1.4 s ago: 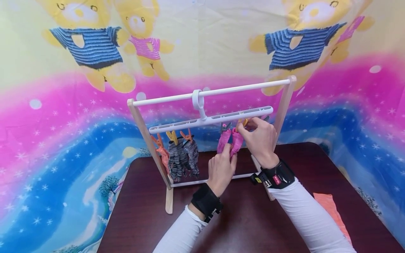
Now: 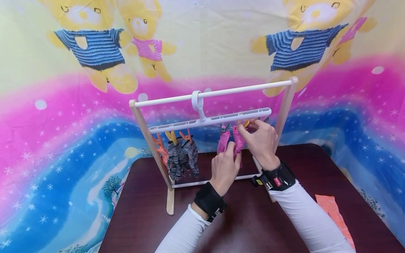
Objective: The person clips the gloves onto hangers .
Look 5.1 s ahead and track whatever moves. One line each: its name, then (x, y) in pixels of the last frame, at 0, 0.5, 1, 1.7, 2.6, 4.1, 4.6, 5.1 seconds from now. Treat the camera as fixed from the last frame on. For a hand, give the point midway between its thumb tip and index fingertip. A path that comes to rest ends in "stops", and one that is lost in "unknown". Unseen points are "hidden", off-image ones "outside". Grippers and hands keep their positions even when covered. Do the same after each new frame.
left hand: (241, 150) (239, 149) (239, 149) (239, 150) (237, 151) (230, 163) (230, 168) (229, 172)
right hand: (244, 123) (243, 123) (242, 124) (242, 126) (246, 131) (253, 150) (257, 161) (260, 167)

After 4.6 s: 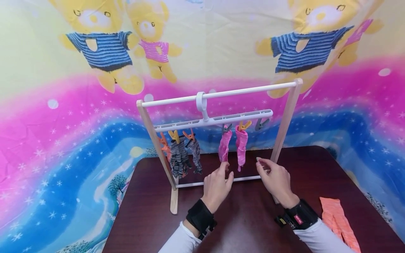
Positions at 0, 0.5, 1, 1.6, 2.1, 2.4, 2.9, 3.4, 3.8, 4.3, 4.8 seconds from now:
orange glove: (337, 221) (337, 221) (337, 221) (337, 221) (337, 221) (337, 221) (337, 221) (327, 220) stops
left hand: (233, 169) (233, 172) (237, 178) (248, 187) (255, 193) (258, 195) (264, 201) stops
right hand: (260, 162) (264, 169) (270, 175) (283, 181) (297, 187) (306, 189) (322, 200) (327, 211) (326, 213) (325, 211) (321, 208)

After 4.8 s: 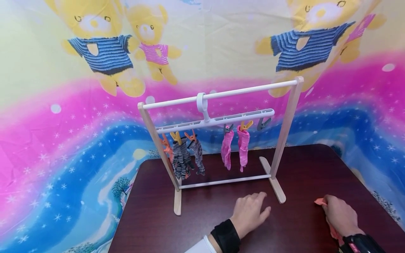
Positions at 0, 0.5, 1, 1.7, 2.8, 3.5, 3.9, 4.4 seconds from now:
orange glove: (331, 223) (327, 221) (318, 212) (302, 202) (286, 190) (278, 182) (274, 177) (273, 174)
left hand: (270, 202) (269, 199) (266, 192) (269, 182) (268, 167) (267, 158) (270, 153) (271, 146)
right hand: (326, 208) (321, 199) (313, 191) (299, 181) (287, 172) (281, 164) (277, 160) (276, 157)

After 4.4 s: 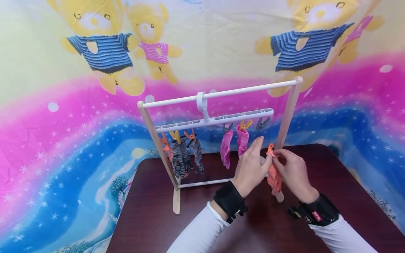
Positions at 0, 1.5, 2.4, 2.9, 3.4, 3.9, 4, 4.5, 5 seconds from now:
left hand: (270, 146) (270, 131) (272, 127) (274, 134) (272, 136) (270, 136) stops
right hand: (275, 156) (273, 153) (272, 152) (271, 152) (271, 152) (272, 153) (272, 153) (273, 150) (273, 148)

